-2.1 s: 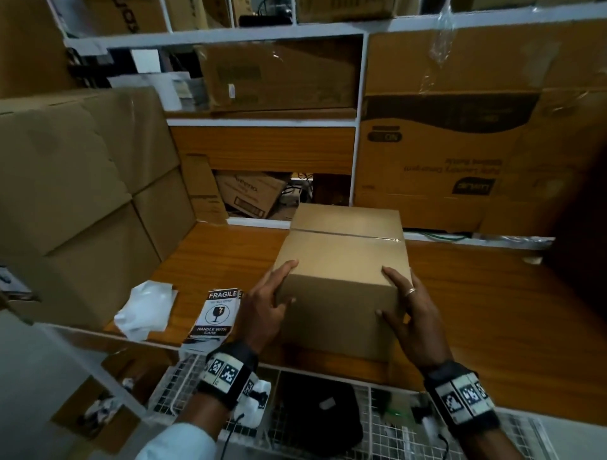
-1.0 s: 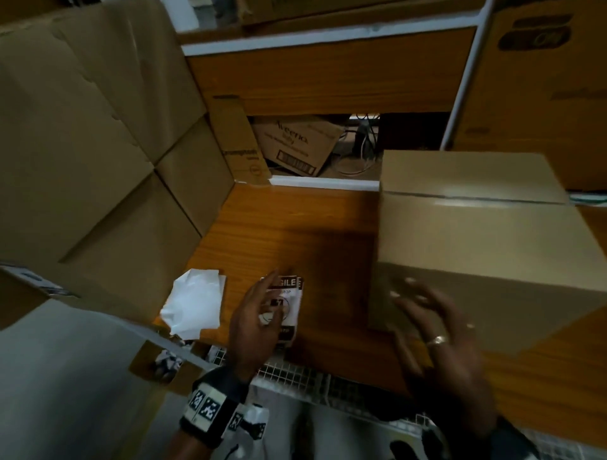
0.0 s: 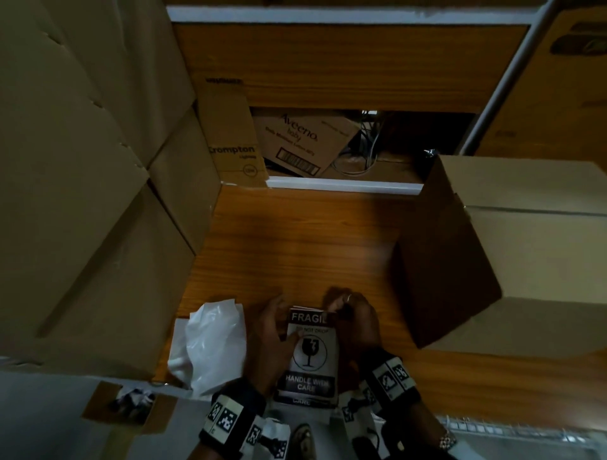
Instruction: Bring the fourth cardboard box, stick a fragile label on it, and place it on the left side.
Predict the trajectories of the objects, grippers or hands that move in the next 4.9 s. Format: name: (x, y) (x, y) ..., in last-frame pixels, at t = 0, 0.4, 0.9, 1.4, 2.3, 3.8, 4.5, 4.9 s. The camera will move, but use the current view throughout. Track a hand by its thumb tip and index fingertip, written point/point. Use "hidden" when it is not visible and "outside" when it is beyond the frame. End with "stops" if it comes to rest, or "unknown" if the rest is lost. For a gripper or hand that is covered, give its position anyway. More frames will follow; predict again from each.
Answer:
fragile label: (309, 352) (312, 347) (330, 334) (415, 364) (521, 428) (464, 431) (433, 445) (425, 458)
white backing paper: hidden hidden hidden hidden (562, 409) (455, 383) (418, 399) (361, 358)
left hand: (304, 331)/(287, 293) (305, 340)/(289, 297) (306, 314)/(289, 280) (398, 327)/(403, 334) (506, 367)/(503, 378) (384, 326)/(398, 326) (409, 386)/(387, 330) (330, 327)/(324, 317)
right hand: (338, 313)/(337, 313) (329, 323)/(332, 309) (352, 304)/(356, 291) (425, 345)/(431, 351) (538, 424)/(566, 436) (513, 446)/(522, 448) (482, 450)/(486, 383) outside

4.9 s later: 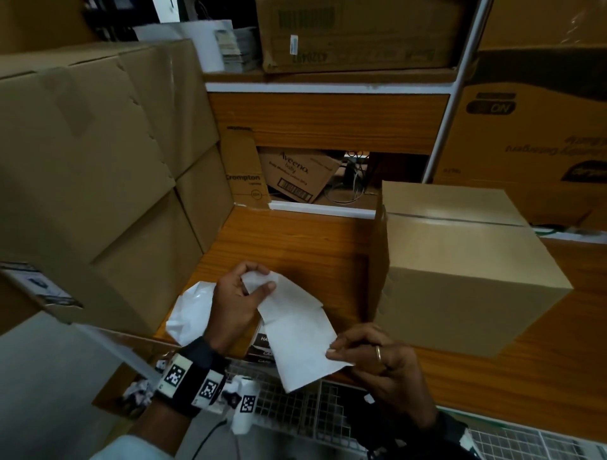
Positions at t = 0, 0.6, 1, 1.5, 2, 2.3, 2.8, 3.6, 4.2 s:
fragile label: (305, 351) (289, 375) (309, 351) (361, 331) (421, 329) (421, 323) (421, 312) (424, 309) (416, 302)
white backing paper: (283, 296) (225, 282) (206, 309) (215, 308) (221, 305) stops
left hand: (272, 283)/(268, 274) (210, 264)/(207, 244) (206, 288)/(201, 273) (212, 281)/(209, 271) (352, 273)/(343, 260) (422, 291)/(412, 251) (415, 279)/(411, 258) (398, 270)/(410, 254) (401, 320)/(403, 257)
right hand: (340, 359)/(331, 347) (304, 335)/(302, 334) (327, 322)/(320, 312) (389, 320)/(392, 291) (454, 311)/(453, 304) (451, 305)/(452, 297) (448, 298)/(452, 294) (466, 275)/(470, 256) (435, 301)/(468, 260)

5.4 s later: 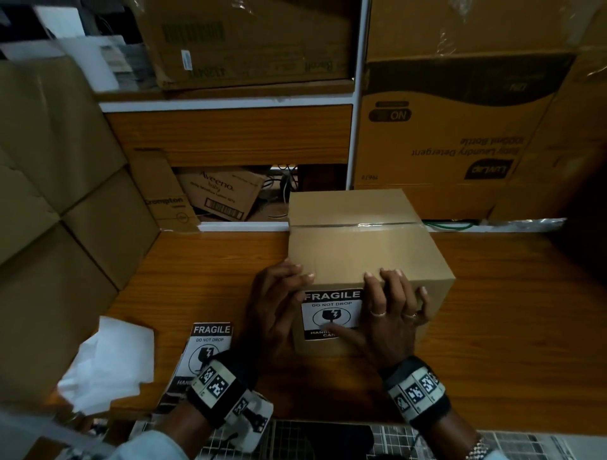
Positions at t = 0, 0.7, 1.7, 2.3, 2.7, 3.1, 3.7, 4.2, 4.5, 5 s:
small cardboard box: (362, 268) (362, 268) (362, 268) (362, 268) (351, 269) (345, 265) (247, 246) (150, 237) (135, 230) (135, 228)
fragile label: (332, 314) (329, 312) (329, 312) (88, 249) stops
left hand: (300, 292)/(309, 275) (316, 293)/(307, 271) (309, 287)/(303, 271) (314, 302)/(306, 273) (321, 319)/(302, 275) (289, 278)/(289, 258) (178, 255)/(173, 222) (90, 239)/(86, 209) (77, 245)/(82, 212) (99, 268)/(77, 231)
right hand: (327, 317)/(372, 270) (353, 297)/(373, 269) (351, 312)/(374, 268) (379, 294)/(400, 266) (379, 315)/(396, 265) (379, 309)/(389, 264) (287, 268)/(289, 224) (196, 242)/(177, 207) (178, 245)/(161, 213) (176, 261)/(171, 230)

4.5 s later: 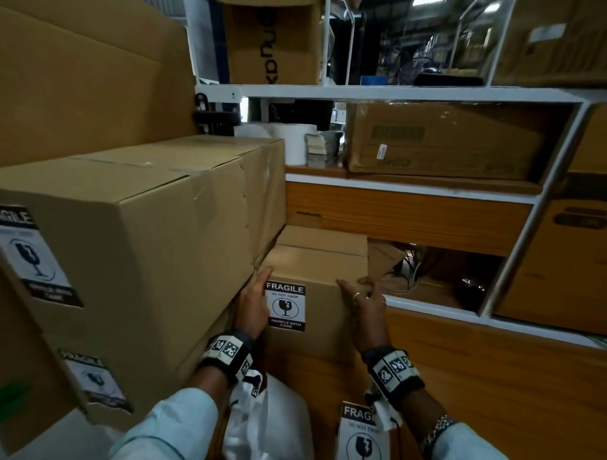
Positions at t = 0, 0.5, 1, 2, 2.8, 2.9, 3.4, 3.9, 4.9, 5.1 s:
left hand: (262, 297)/(273, 268) (289, 328)/(278, 287) (443, 432)/(446, 423) outside unknown
right hand: (351, 316)/(342, 282) (366, 337)/(367, 304) (496, 450)/(495, 438) unknown

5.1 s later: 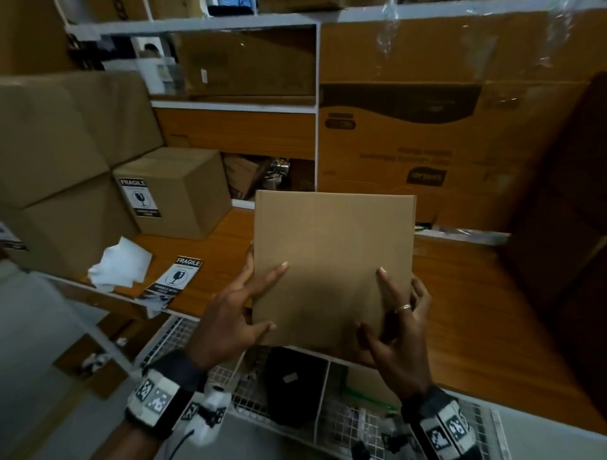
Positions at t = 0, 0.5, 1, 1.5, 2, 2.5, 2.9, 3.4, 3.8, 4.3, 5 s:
small cardboard box: (333, 270) (313, 245) (299, 238) stops
fragile label: (175, 278) (175, 278) (175, 278) (175, 278) (175, 278) (175, 278) (178, 275) (182, 262) (175, 269) (210, 299) (252, 312)
left hand: (277, 329)/(283, 262) (263, 281)/(277, 237) (250, 275)/(256, 257) (240, 286)/(247, 257) (208, 289)/(216, 270) (164, 267)/(166, 247) (166, 274)/(164, 253) (167, 275)/(163, 253) (171, 243)/(179, 230) (206, 272)/(213, 265) (254, 282)/(257, 284)
right hand: (357, 327)/(382, 274) (335, 293)/(348, 245) (304, 292)/(319, 252) (289, 297)/(313, 273) (235, 302)/(248, 279) (187, 259)/(189, 251) (192, 265)/(203, 253) (205, 252)/(196, 248) (194, 260)/(207, 246) (235, 282)/(231, 280) (261, 288)/(262, 288)

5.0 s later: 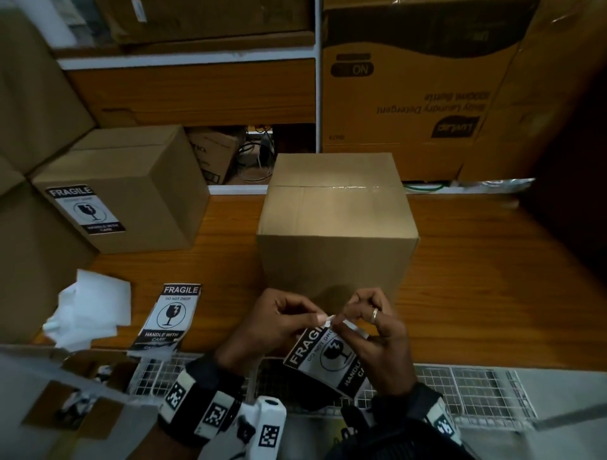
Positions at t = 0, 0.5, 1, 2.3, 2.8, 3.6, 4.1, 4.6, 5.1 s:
fragile label: (330, 358) (332, 357) (320, 363) (313, 357) (308, 359) (295, 352) (246, 343) (224, 328) (257, 308)
white backing paper: hidden hidden (327, 326) (328, 331) (315, 311) (239, 309) (133, 334) (104, 304) (61, 301)
left hand: (325, 318)/(327, 319) (331, 322)/(330, 326) (319, 318)/(319, 326) (310, 314)/(311, 329) (287, 307)/(286, 299) (214, 307)/(217, 285) (112, 325)/(127, 286) (91, 291)/(97, 258) (128, 273)/(133, 251)
right hand: (333, 322)/(340, 325) (337, 326)/(342, 329) (333, 334)/(334, 335) (324, 360)/(320, 341) (331, 367)/(325, 368) (340, 368)/(333, 357) (269, 319)/(267, 299) (243, 311)/(237, 306) (273, 288)/(276, 280)

